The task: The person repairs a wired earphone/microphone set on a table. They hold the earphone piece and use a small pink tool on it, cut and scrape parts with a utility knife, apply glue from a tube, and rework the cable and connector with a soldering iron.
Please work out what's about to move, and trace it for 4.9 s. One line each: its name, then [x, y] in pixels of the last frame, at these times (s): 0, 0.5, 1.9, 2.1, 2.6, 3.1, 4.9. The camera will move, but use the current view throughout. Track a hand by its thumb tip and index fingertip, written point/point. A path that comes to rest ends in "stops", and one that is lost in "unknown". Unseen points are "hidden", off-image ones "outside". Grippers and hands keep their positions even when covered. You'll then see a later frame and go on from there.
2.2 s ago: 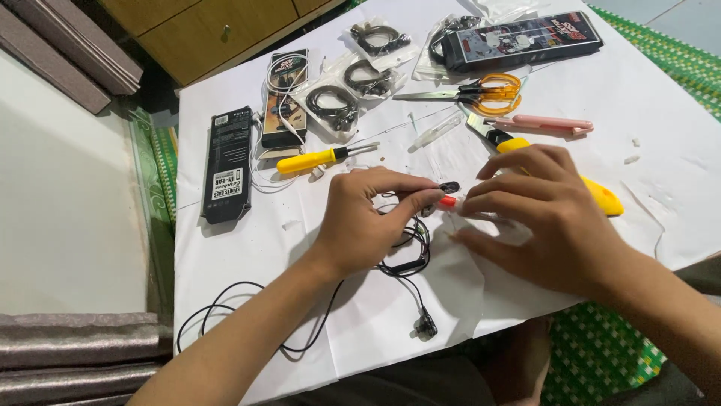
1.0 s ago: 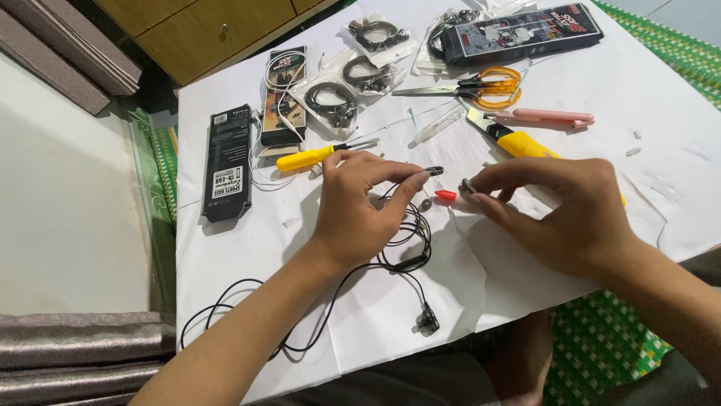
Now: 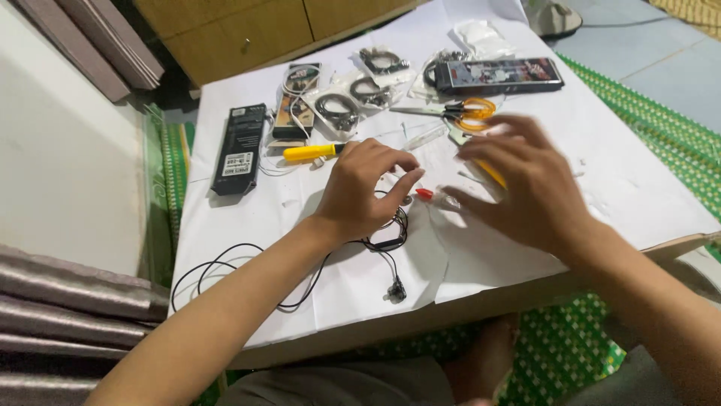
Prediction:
yellow and black utility knife: [487, 167] [503, 168] [506, 159] [502, 159] [507, 168] [535, 176] hidden
left hand: [415, 175]/[413, 172] [390, 162]/[389, 156] [378, 146]/[376, 146] [380, 151]/[379, 152] [393, 141]/[393, 142] [404, 150]/[402, 149] [414, 120]/[426, 135]
right hand: [448, 188]/[463, 160] [504, 182]/[527, 165] [514, 168]/[524, 173] [514, 175]/[526, 176] [525, 179]/[530, 184] [541, 186]/[547, 195] unknown

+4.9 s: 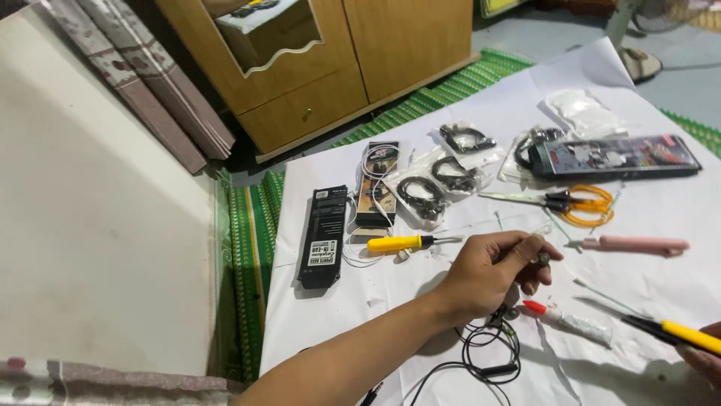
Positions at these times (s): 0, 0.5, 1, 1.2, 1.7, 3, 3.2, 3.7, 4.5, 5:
yellow and black utility knife: hidden [710, 350] outside outside outside [717, 373] [712, 370] [711, 363] [705, 366] [704, 355]
small dark earbud piece: [542, 259] [535, 254] [543, 256] [550, 264] [559, 274] [573, 306] [578, 307] [568, 297] [583, 308] [578, 303]
left hand: [538, 233]/[554, 250] [530, 235]/[549, 250] [546, 239]/[564, 254] [554, 248]/[570, 262] [568, 264]/[577, 273] [582, 303]/[586, 298] [583, 304]/[588, 297] [577, 294]/[585, 294] [592, 311]/[599, 312] [588, 304]/[594, 306]

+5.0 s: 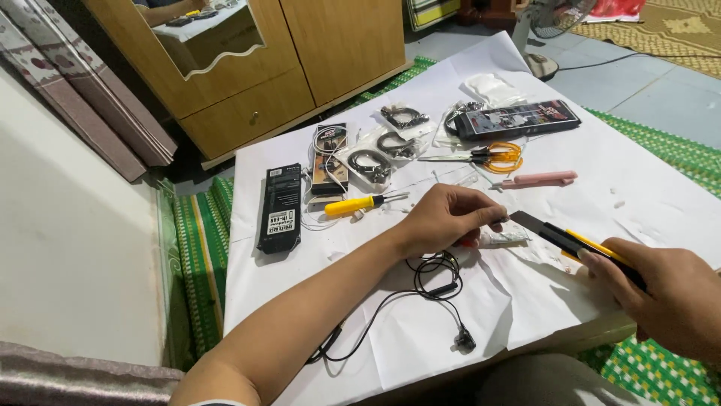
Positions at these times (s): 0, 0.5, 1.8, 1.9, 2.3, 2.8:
yellow and black utility knife: [586, 249] [587, 241] [592, 224] [616, 188] [577, 210] [555, 222]
small dark earbud piece: [497, 226] [498, 225] [489, 226] [487, 223] [489, 216] [509, 234]
left hand: [499, 216]/[505, 219] [497, 218]/[500, 226] [495, 217]/[494, 226] [496, 215]/[494, 225] [499, 208]/[496, 218] [275, 279]/[279, 266]
right hand: [595, 261]/[600, 290] [598, 250]/[593, 275] [601, 227]/[601, 264] [625, 199]/[621, 234] [589, 229]/[583, 215] [558, 245]/[560, 216]

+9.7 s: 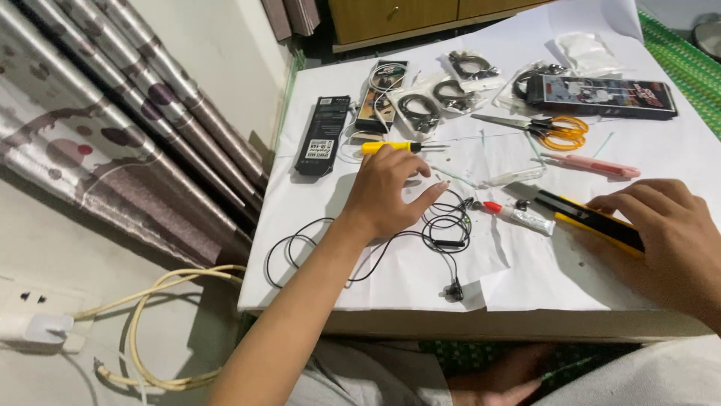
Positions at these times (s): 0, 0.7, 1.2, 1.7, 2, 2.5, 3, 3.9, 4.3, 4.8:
yellow and black utility knife: [595, 223] [546, 93] [527, 119] [509, 152] [508, 153] [502, 153] [502, 152] [503, 147] [507, 145] [514, 157]
small dark earbud piece: [522, 205] [488, 174] [464, 153] [442, 144] [439, 144] [433, 139] [431, 136] [437, 146] [438, 145] [444, 147]
left hand: [442, 187]/[425, 180] [519, 200]/[520, 198] [463, 145]/[470, 148] [438, 137]/[447, 138] [439, 132]/[444, 146] [433, 126]/[435, 144] [430, 125]/[433, 138] [438, 135]/[448, 142] [437, 134]/[447, 141] [443, 137]/[441, 151]
right hand: [586, 242]/[598, 213] [554, 101]/[555, 97] [519, 132]/[542, 108] [505, 156]/[521, 157] [503, 158]/[520, 161] [498, 155]/[512, 154] [499, 156]/[512, 150] [512, 155]/[516, 178] [517, 161]/[514, 174] [509, 164]/[509, 181]

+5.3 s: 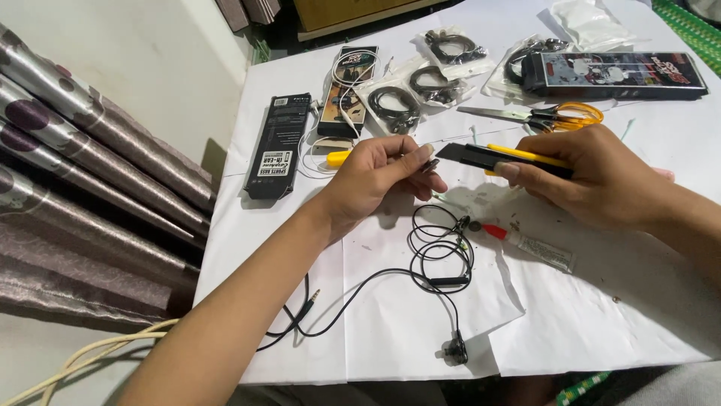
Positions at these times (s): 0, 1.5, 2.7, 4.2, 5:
yellow and black utility knife: [513, 161] [530, 165] [506, 167] [493, 171] [495, 169]
left hand: [427, 151]/[429, 175] [428, 169]/[442, 161] [424, 164]/[435, 170] stops
right hand: [506, 179]/[507, 184] [516, 181]/[537, 150] [500, 177]/[516, 167] [490, 177]/[510, 188] [493, 177]/[509, 181]

